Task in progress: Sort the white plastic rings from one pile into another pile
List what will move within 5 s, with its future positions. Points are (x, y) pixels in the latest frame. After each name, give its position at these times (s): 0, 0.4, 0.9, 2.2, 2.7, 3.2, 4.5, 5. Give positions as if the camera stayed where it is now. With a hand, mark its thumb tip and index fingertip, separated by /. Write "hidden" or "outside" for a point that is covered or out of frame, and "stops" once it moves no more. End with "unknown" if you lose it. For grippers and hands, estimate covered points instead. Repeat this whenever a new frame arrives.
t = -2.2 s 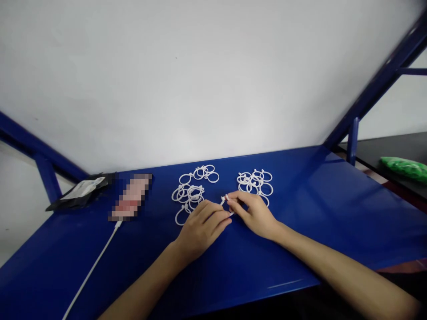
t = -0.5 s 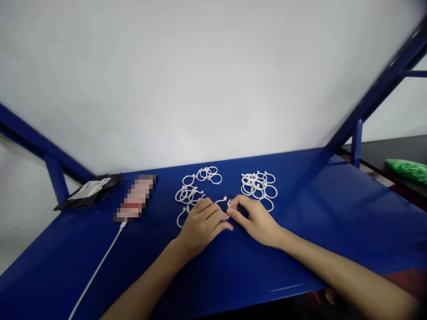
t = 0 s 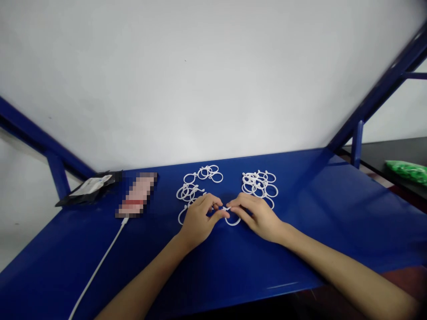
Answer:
white plastic ring: hidden hidden hidden (229, 209) (232, 224) (254, 182) hidden hidden
white plastic ring: hidden hidden hidden hidden hidden (201, 199) (220, 220) (226, 200)
left hand: (228, 208)/(221, 207) (227, 210)/(220, 215) (226, 210)/(220, 207) (225, 207)/(219, 203) (225, 214)/(223, 210) (209, 203)/(207, 200) (223, 202)/(225, 205) (217, 205)/(221, 194)
right hand: (234, 208)/(228, 209) (234, 212)/(228, 215) (233, 213)/(226, 215) (234, 206)/(226, 199) (233, 217)/(230, 221) (252, 179)/(247, 174) (226, 213)/(226, 213) (231, 203)/(232, 205)

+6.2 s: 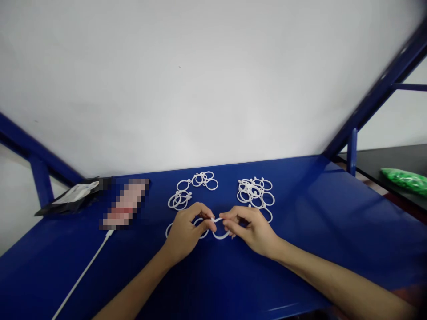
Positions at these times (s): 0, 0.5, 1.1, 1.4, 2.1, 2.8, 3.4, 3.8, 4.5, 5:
white plastic ring: (221, 228) (244, 198) hidden hidden hidden hidden hidden hidden hidden hidden
white plastic ring: (201, 229) (203, 226) (222, 222) (219, 223) (223, 235) (224, 234) (224, 239) (240, 201) hidden hidden
white plastic ring: (173, 231) (173, 231) (173, 231) (173, 231) (173, 231) (173, 231) (173, 231) (173, 231) (213, 233) (216, 231)
left hand: (215, 216)/(212, 225) (219, 230)/(214, 218) (215, 215)/(215, 216) (213, 209)/(211, 216) (212, 226)/(213, 223) (218, 221)/(214, 228) (219, 220)/(215, 233) (199, 207)/(197, 205) (212, 213)/(214, 215) (218, 218)/(220, 215)
right hand: (223, 223)/(221, 223) (243, 191)/(236, 190) (226, 220)/(219, 210) (221, 241)/(220, 217) (226, 229)/(227, 235) (226, 225)/(225, 231) (227, 229)/(222, 237) (241, 194)/(234, 192) (219, 230)/(219, 221) (226, 217)/(221, 217)

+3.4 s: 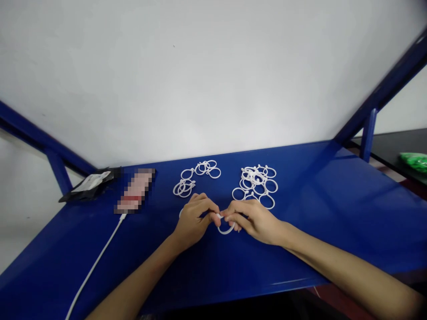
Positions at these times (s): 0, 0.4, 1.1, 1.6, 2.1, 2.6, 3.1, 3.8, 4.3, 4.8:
white plastic ring: (225, 224) (242, 188) hidden hidden hidden hidden hidden hidden hidden hidden
white plastic ring: (186, 214) (186, 214) (213, 218) (215, 216) (217, 227) (211, 230) (236, 189) hidden hidden hidden
white plastic ring: hidden hidden hidden hidden hidden hidden hidden (179, 187) (218, 215) (226, 217)
left hand: (221, 207)/(217, 218) (202, 195)/(201, 193) (214, 200)/(217, 202) (219, 205)/(222, 202) (222, 209)/(222, 213) (222, 211)/(222, 217) (194, 179)/(193, 175) (181, 185)/(183, 183) (217, 199)/(212, 202) (220, 208)/(215, 202)
right hand: (228, 214)/(224, 221) (243, 182)/(236, 180) (221, 215)/(221, 207) (227, 204)/(223, 203) (224, 219)/(228, 224) (228, 222)/(226, 226) (244, 182)/(238, 180) (237, 190)/(232, 183) (219, 227)/(219, 209) (227, 209)/(223, 211)

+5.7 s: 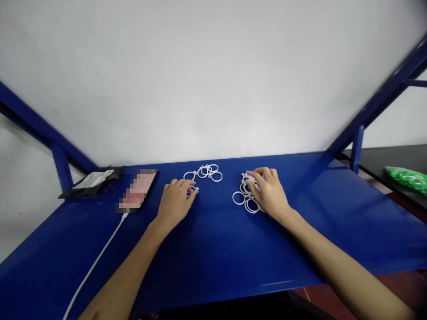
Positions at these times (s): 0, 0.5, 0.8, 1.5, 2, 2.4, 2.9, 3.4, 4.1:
white plastic ring: (189, 192) (221, 210) (228, 214) (239, 196) (245, 183) hidden hidden hidden hidden
white plastic ring: (190, 191) (190, 191) (190, 191) (190, 191) (199, 194) (223, 208) (225, 208) (226, 221) (260, 177)
left hand: (195, 189)/(196, 185) (218, 198)/(216, 203) (225, 208)/(220, 205) (208, 194)/(207, 189) (206, 194)/(205, 194) (222, 200)/(213, 210) (221, 201)/(222, 194) (225, 209)/(223, 213) (220, 185)/(221, 186)
right hand: (248, 181)/(245, 172) (227, 212)/(223, 202) (229, 207)/(226, 209) (240, 191)/(237, 191) (242, 189)/(239, 181) (231, 209)/(227, 203) (234, 205)/(227, 201) (229, 214)/(229, 219) (256, 174)/(252, 167)

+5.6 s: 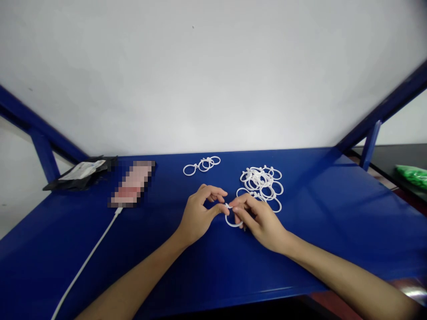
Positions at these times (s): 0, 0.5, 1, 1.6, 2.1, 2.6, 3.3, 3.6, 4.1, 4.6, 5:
white plastic ring: (234, 217) (238, 217) (241, 209) (256, 180) hidden hidden hidden hidden hidden hidden hidden
white plastic ring: (204, 166) (204, 166) (204, 166) (212, 173) (237, 205) (237, 222) (265, 178) hidden hidden hidden hidden
white plastic ring: (215, 161) (215, 161) (215, 161) (215, 161) (215, 161) (215, 161) (215, 161) (215, 183) (237, 204) (230, 223) (231, 213)
left hand: (231, 204)/(227, 198) (234, 203)/(228, 208) (231, 201)/(227, 197) (213, 180)/(213, 183) (235, 209)/(236, 198) (230, 203)/(227, 214) (214, 172)/(215, 166) (209, 190)/(212, 189) (226, 207)/(223, 197) (229, 208)/(228, 209) (225, 205)/(222, 202)
right hand: (235, 208)/(231, 210) (234, 207)/(231, 213) (239, 202)/(233, 204) (249, 183)/(244, 177) (239, 199)/(236, 199) (236, 214)/(230, 218) (260, 172)/(260, 175) (256, 175)/(255, 174) (242, 197)/(238, 194) (234, 216)/(232, 220) (236, 208)/(233, 209)

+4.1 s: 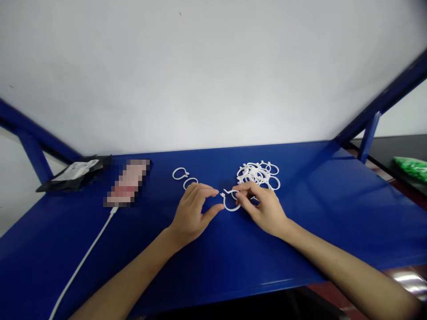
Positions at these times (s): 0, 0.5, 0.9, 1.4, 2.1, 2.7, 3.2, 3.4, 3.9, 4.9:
white plastic ring: (232, 201) (225, 221) (227, 211) (258, 174) hidden hidden hidden hidden hidden hidden
white plastic ring: (191, 184) (191, 184) (191, 184) (193, 186) (224, 212) (227, 220) (235, 201) (252, 177) hidden hidden
white plastic ring: (179, 173) (179, 173) (179, 173) (179, 173) (179, 173) (179, 173) (179, 173) (181, 173) (192, 184) (228, 221)
left hand: (222, 204)/(219, 194) (224, 205)/(224, 205) (221, 202)/(219, 199) (193, 190)/(202, 178) (228, 207)/(215, 210) (223, 207)/(217, 205) (200, 182)/(201, 179) (180, 177)/(189, 163) (204, 189)/(208, 188) (227, 210)/(222, 208)
right hand: (238, 193)/(234, 190) (230, 212)/(228, 216) (232, 204)/(229, 205) (257, 168)/(251, 165) (226, 210)/(225, 204) (229, 211)/(228, 216) (237, 194)/(231, 194) (251, 175)/(245, 172) (238, 195)/(229, 190) (230, 212)/(227, 215)

